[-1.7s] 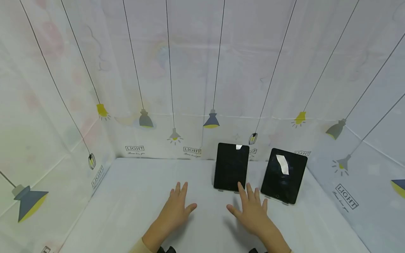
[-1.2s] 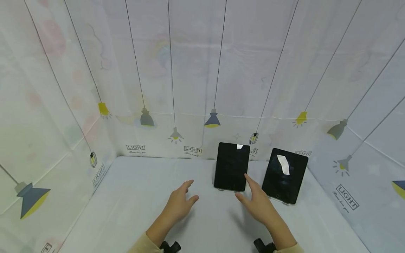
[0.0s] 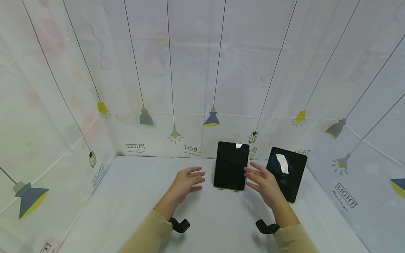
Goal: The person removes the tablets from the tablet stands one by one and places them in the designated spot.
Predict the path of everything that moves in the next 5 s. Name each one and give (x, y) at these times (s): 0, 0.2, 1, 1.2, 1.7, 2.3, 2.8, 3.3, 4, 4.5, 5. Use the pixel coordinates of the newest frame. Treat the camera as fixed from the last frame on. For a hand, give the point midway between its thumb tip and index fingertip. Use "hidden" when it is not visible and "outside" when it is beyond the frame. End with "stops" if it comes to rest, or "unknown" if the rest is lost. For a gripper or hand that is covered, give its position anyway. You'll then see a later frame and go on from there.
black tablet: (231, 166) (231, 166) (231, 166) (231, 166) (231, 166) (232, 166) (232, 167) (232, 167) (232, 168) (230, 172) (227, 180)
left hand: (208, 171) (210, 168) (216, 158) (218, 156) (219, 153) (220, 151) (223, 153) (224, 153) (224, 152) (221, 154) (219, 160)
right hand: (254, 166) (255, 164) (258, 157) (258, 156) (257, 154) (255, 154) (253, 156) (253, 157) (254, 156) (251, 158) (249, 165)

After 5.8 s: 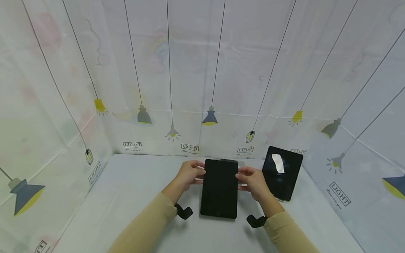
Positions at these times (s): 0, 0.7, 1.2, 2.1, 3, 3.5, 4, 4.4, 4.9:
black tablet: (220, 188) (217, 196) (214, 199) (208, 208) (203, 213) (201, 216) (198, 219) (195, 222) (194, 225)
left hand: (211, 168) (208, 174) (205, 177) (200, 185) (194, 190) (191, 192) (188, 195) (186, 197) (183, 198)
right hand: (240, 171) (237, 177) (234, 181) (229, 188) (224, 193) (223, 196) (220, 198) (219, 200) (219, 203)

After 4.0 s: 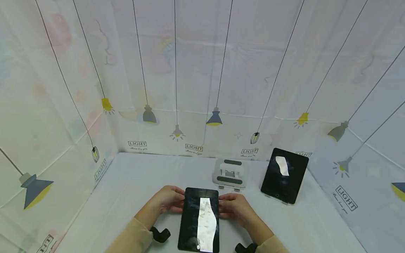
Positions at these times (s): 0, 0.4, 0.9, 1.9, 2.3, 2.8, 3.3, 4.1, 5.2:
black tablet: (201, 219) (198, 222) (197, 225) (209, 228) stops
left hand: (191, 195) (189, 197) (186, 198) (183, 197) (184, 194) (197, 191) (217, 188) (237, 183) (256, 172)
right hand: (223, 199) (222, 201) (222, 204) (224, 204) (227, 203) (238, 199) (256, 198) (284, 199) (307, 186)

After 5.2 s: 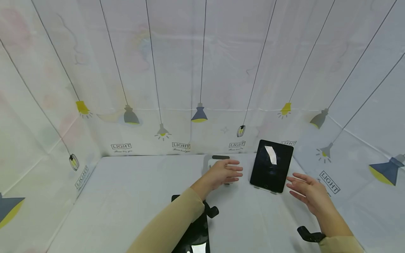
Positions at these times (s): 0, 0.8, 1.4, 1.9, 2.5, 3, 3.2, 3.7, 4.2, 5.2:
black tablet: (271, 166) (271, 166) (271, 166) (273, 166) (274, 168) (275, 170) (275, 169) (273, 172) (268, 179) (256, 196)
left hand: (243, 166) (254, 158) (259, 154) (260, 153) (264, 155) (264, 157) (264, 158) (263, 157) (257, 161) (245, 177)
right hand: (293, 176) (294, 166) (294, 160) (296, 161) (295, 163) (295, 164) (295, 165) (294, 164) (289, 167) (274, 180)

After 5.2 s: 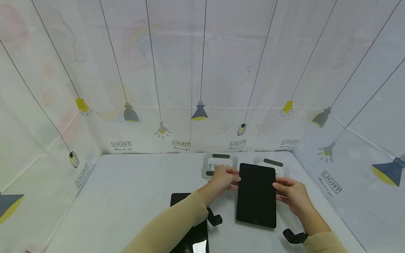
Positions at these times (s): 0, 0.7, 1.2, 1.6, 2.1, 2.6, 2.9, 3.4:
black tablet: (256, 195) (251, 203) (250, 210) (247, 213) (242, 217) (240, 220) (240, 222) (239, 225)
left hand: (245, 176) (240, 183) (238, 189) (233, 192) (230, 195) (227, 197) (226, 199) (224, 201)
right hand: (275, 180) (268, 187) (267, 192) (262, 195) (258, 199) (257, 202) (258, 206) (260, 209)

